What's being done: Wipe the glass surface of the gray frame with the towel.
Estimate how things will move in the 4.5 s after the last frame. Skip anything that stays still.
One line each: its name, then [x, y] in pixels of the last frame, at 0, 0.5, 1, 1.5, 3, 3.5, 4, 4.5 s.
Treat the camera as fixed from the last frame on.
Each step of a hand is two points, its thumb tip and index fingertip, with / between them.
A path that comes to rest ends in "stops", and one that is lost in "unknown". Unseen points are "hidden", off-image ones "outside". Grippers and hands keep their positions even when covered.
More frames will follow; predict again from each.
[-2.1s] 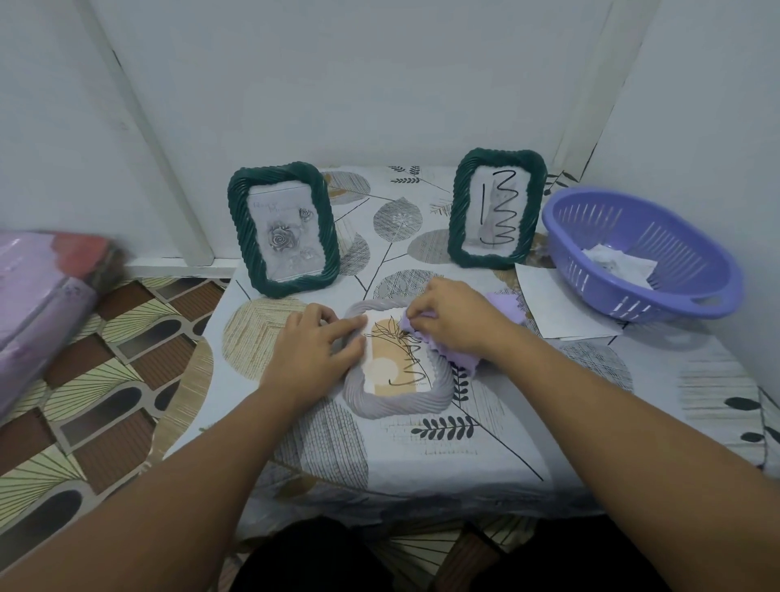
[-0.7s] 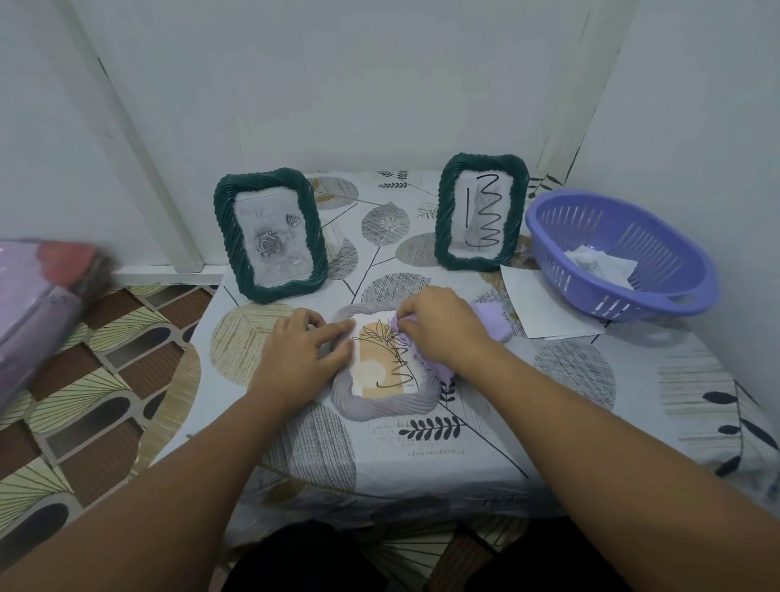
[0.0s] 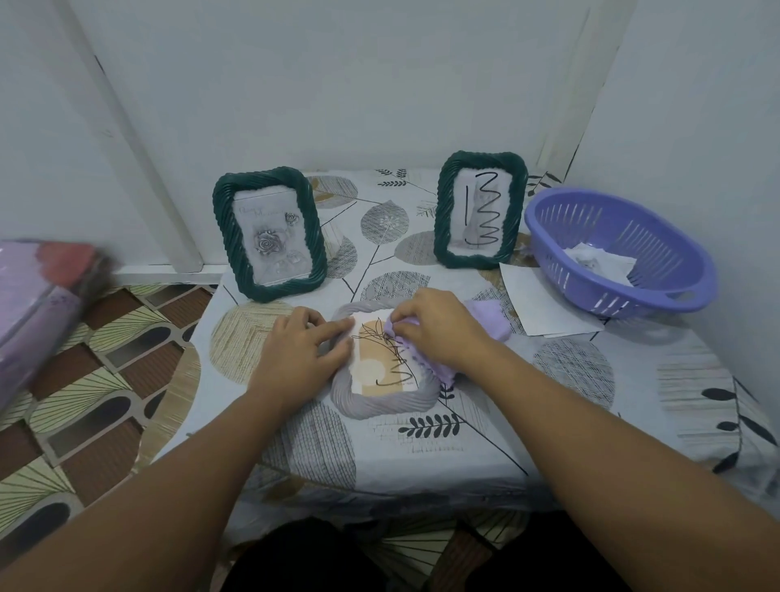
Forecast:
purple cloth: [475, 330] [457, 363] [477, 331] [456, 371] [452, 373] [453, 378] [460, 386] [454, 383]
right hand: [393, 323]/[388, 324] [398, 342]/[391, 344] [392, 332]/[387, 331] [399, 349]/[393, 350] [397, 352]/[390, 355] [397, 355]/[390, 355] [401, 366]/[394, 366] [394, 361]/[388, 360]

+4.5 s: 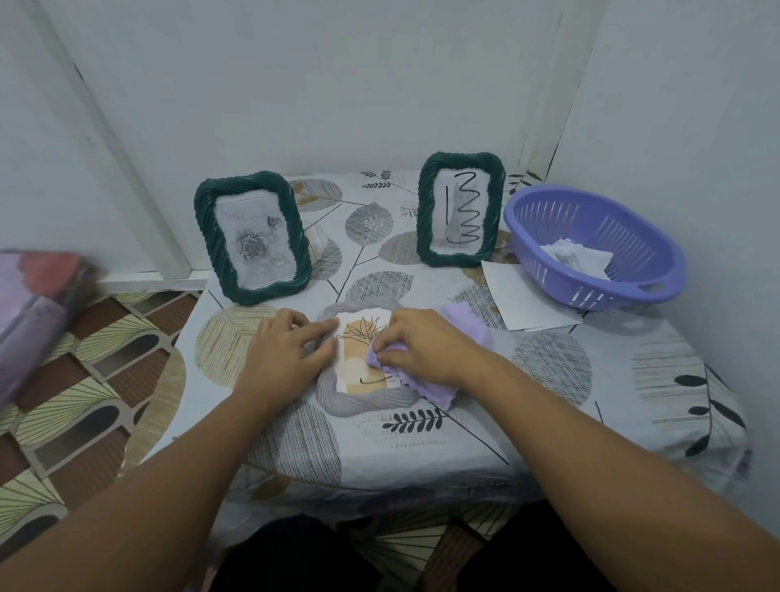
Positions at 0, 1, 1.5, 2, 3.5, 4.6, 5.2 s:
purple cloth: [436, 378] [423, 389] [436, 385] [466, 327] [483, 380] [480, 372] [480, 372]
gray picture frame: [367, 359] [363, 357] [363, 358] [367, 357] [368, 355] [373, 350] [370, 335]
left hand: [331, 337]/[333, 319] [331, 339]/[334, 319] [332, 338]/[334, 318] [332, 337]/[335, 319] [332, 337]/[333, 318] [332, 327]/[334, 341] [335, 297]/[342, 305]
right hand: [378, 359]/[372, 358] [360, 378]/[355, 379] [377, 377]/[372, 380] [374, 305]/[366, 311] [440, 313]/[447, 320] [398, 308]/[398, 324] [429, 263]/[395, 304]

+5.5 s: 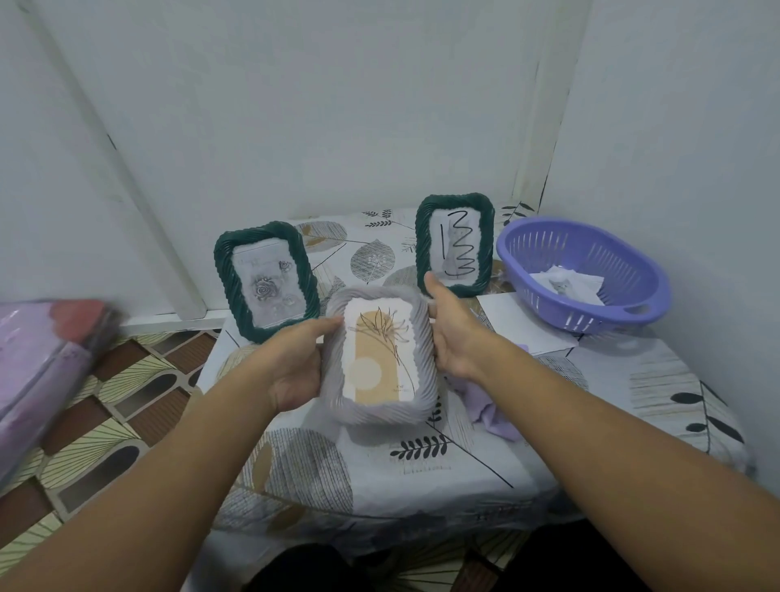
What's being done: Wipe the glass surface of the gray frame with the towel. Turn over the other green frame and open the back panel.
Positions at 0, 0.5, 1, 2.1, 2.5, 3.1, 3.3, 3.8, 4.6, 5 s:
gray picture frame: [379, 354] [376, 293] [368, 269] [368, 263] stops
green frame with scribbled glass: [455, 244] [455, 244] [455, 244] [455, 244] [455, 246] [457, 246] [462, 238] [409, 287] [368, 338] [360, 300]
left hand: [341, 322]/[360, 330] [335, 244]/[361, 266] [329, 229]/[359, 247] [375, 224]/[374, 226] [438, 196]/[422, 186] [432, 211]/[435, 199] [443, 195]/[446, 182] [377, 225]/[379, 213] [337, 292]/[319, 275] [382, 332]/[371, 308]
right hand: [430, 280]/[398, 319] [425, 227]/[389, 262] [412, 220]/[380, 248] [461, 232]/[448, 249] [496, 191]/[491, 196] [510, 184]/[482, 206] [519, 172]/[475, 199] [453, 247]/[427, 258] [400, 293]/[380, 302] [404, 275]/[361, 291]

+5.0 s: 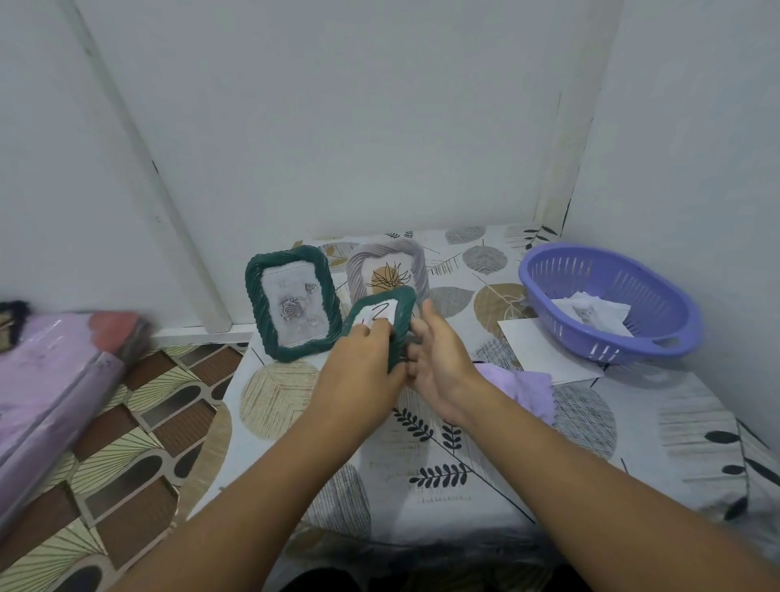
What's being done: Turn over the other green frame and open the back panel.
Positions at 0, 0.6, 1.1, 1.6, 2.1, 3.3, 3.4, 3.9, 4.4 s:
green frame with scribbled glass: [381, 323] [370, 380] [385, 411] [387, 416] stops
brown cardboard back panel: hidden [367, 381] [381, 412] stops
left hand: [404, 357]/[394, 333] [331, 380]/[338, 363] [340, 410]/[334, 412] [340, 365]/[330, 365] [349, 368]/[343, 374] [339, 372]/[342, 377] [336, 371]/[340, 375] [333, 368]/[337, 373] [336, 370]/[330, 373]
right hand: [427, 302]/[384, 315] [381, 364]/[402, 331] [386, 396]/[423, 356] [403, 363]/[416, 353] [406, 359]/[418, 371] [401, 358]/[420, 370] [401, 359]/[420, 371] [413, 362]/[418, 370] [413, 370]/[420, 364]

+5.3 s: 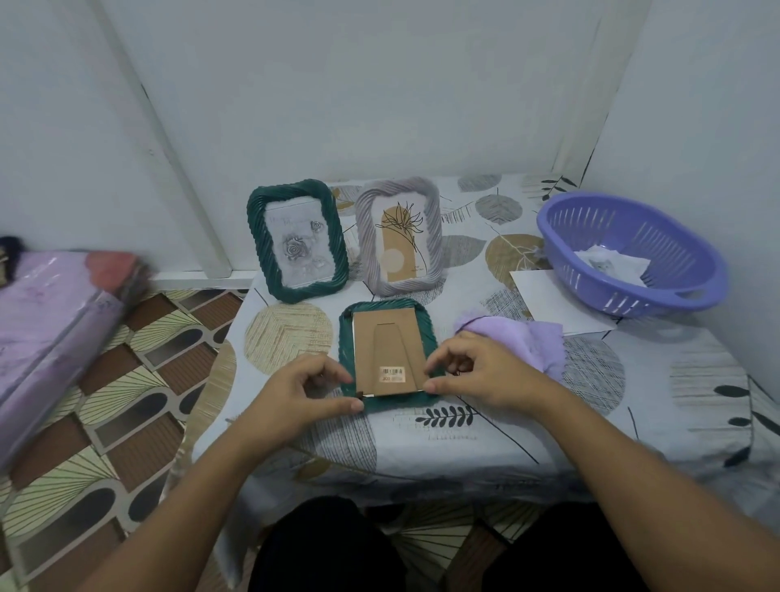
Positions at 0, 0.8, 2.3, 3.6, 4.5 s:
green frame with scribbled glass: [389, 355] [389, 355] [392, 354] [386, 356] [393, 379]
brown cardboard back panel: [389, 352] [389, 352] [389, 352] [383, 350] [394, 310]
left hand: [362, 408]/[351, 384] [367, 410]/[367, 396] [342, 332]/[337, 340] [341, 332]/[334, 337] [357, 308]/[368, 319]
right hand: [424, 389]/[427, 375] [422, 397]/[428, 385] [419, 331]/[427, 336] [369, 345]/[392, 323] [372, 307]/[421, 261]

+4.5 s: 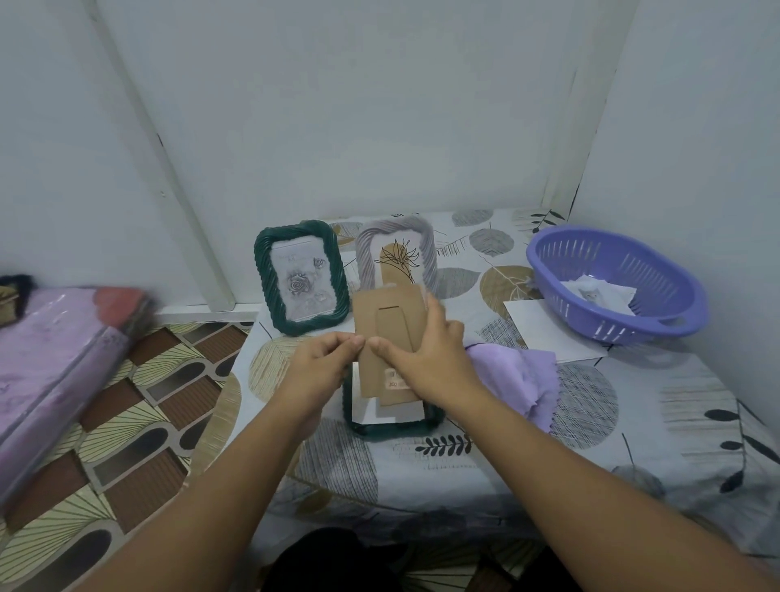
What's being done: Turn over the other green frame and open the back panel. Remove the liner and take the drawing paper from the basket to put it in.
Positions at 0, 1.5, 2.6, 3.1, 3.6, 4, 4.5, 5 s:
green frame with scribbled glass: [392, 409] [377, 384] stops
brown cardboard back panel: [392, 342] [447, 369] [469, 363] stops
white paper liner: [388, 410] [388, 410] [381, 379] [381, 378] [384, 378] [381, 379] [384, 377] [385, 371]
left hand: [357, 340]/[368, 351] [328, 360]/[323, 369] [370, 376]/[338, 374] [370, 377]/[339, 371] [346, 369]/[341, 369] [349, 367]/[341, 366] [352, 368]/[345, 358] [341, 349]/[342, 356]
right hand: [371, 339]/[417, 294] [427, 353]/[445, 328] [389, 380]/[401, 352] stops

